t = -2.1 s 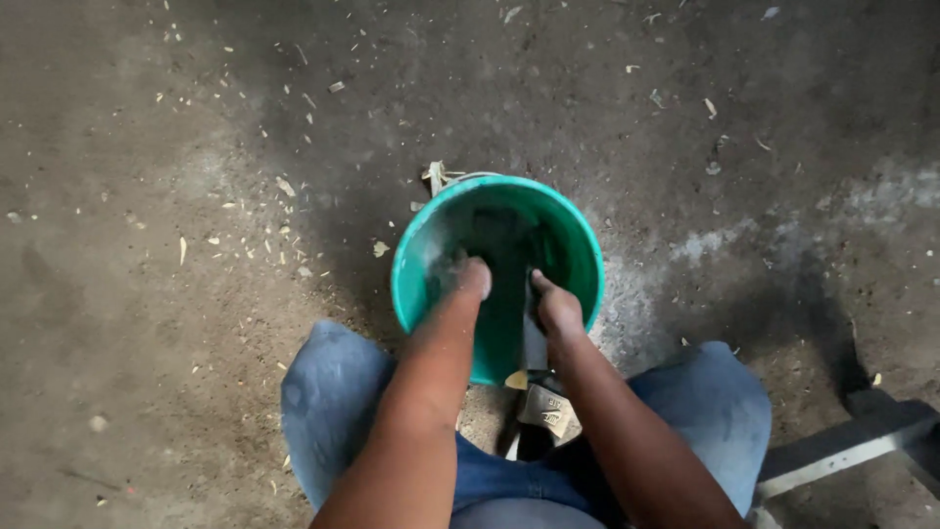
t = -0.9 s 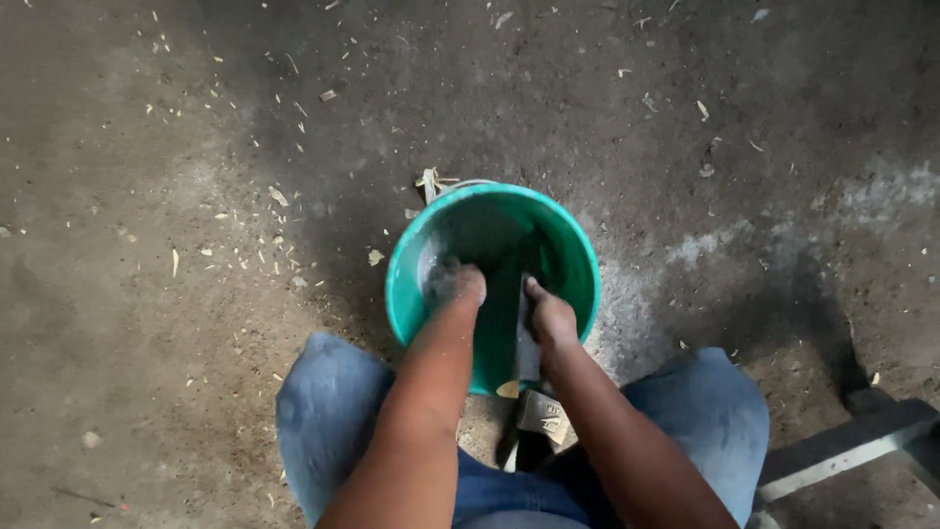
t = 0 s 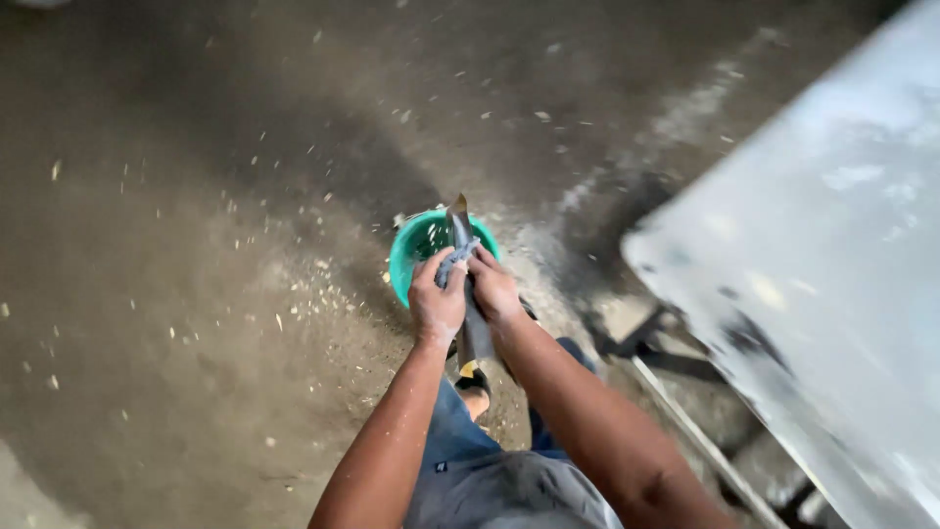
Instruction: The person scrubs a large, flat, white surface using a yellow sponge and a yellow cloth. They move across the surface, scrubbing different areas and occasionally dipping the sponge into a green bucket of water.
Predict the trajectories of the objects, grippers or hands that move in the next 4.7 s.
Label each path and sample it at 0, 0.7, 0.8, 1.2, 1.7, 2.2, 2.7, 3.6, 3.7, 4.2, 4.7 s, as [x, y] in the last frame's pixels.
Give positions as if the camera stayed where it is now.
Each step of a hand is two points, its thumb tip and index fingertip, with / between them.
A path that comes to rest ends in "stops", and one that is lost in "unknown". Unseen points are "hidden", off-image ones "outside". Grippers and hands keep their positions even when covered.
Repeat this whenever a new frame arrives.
dark sanding block with yellow sandpaper: [467, 287] [883, 289] [883, 265] outside outside outside outside outside outside outside outside
yellow and gray cloth: [455, 262] [857, 190] [857, 190] [857, 190] [886, 226] [889, 293] [895, 138] outside outside outside outside
left hand: [461, 264]/[451, 250] [863, 247]/[828, 180] [924, 302]/[928, 210] outside [871, 103]/[936, 70] [905, 79]/outside outside outside outside outside outside
right hand: [468, 255]/[462, 242] [930, 260]/outside [921, 237]/outside outside [888, 187]/outside [916, 301]/outside [929, 119]/outside outside outside outside outside

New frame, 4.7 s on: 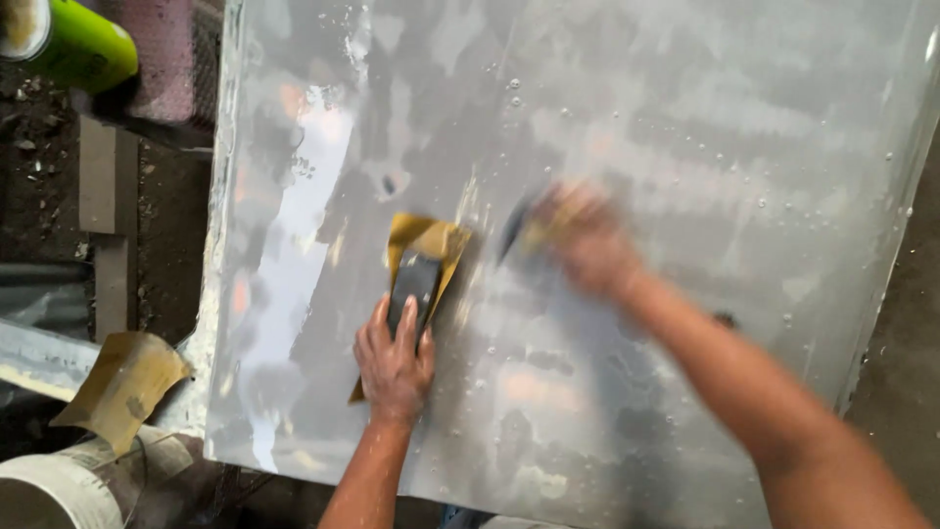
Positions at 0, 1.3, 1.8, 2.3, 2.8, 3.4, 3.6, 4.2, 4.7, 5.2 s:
dark sanding block with yellow sandpaper: [413, 298] [414, 234] [411, 236] [420, 235] [563, 320] [640, 142] [644, 226] [664, 222] [721, 76] [719, 47]
yellow and gray cloth: [548, 223] [572, 83] [798, 224] [499, 289] [770, 272] [777, 257] [777, 255] [772, 258] stops
left hand: [423, 332]/[410, 299] [428, 270]/[415, 234] [429, 265]/[414, 231] [432, 270]/[423, 233] [532, 347]/[578, 321] [604, 183]/[652, 134] [604, 248]/[665, 220] [620, 242]/[685, 208] [695, 117]/[748, 60] [700, 94]/[748, 38]
right hand: [556, 246]/[535, 212] [541, 123]/[552, 70] [766, 230]/[828, 203] [485, 335]/[471, 295] [717, 273]/[781, 256] [720, 269]/[779, 236] [723, 266]/[782, 235] [723, 268]/[785, 237] stops

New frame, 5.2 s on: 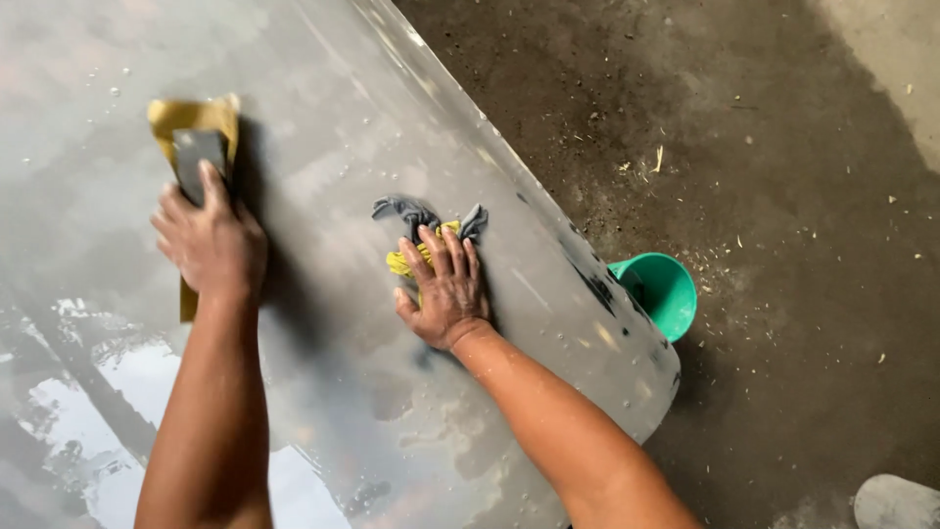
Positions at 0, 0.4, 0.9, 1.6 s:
dark sanding block with yellow sandpaper: [201, 184] [327, 357] [282, 259] [319, 346]
left hand: [241, 213]/[212, 161] [321, 390]/[327, 336] [289, 305]/[276, 248] [331, 388]/[320, 336]

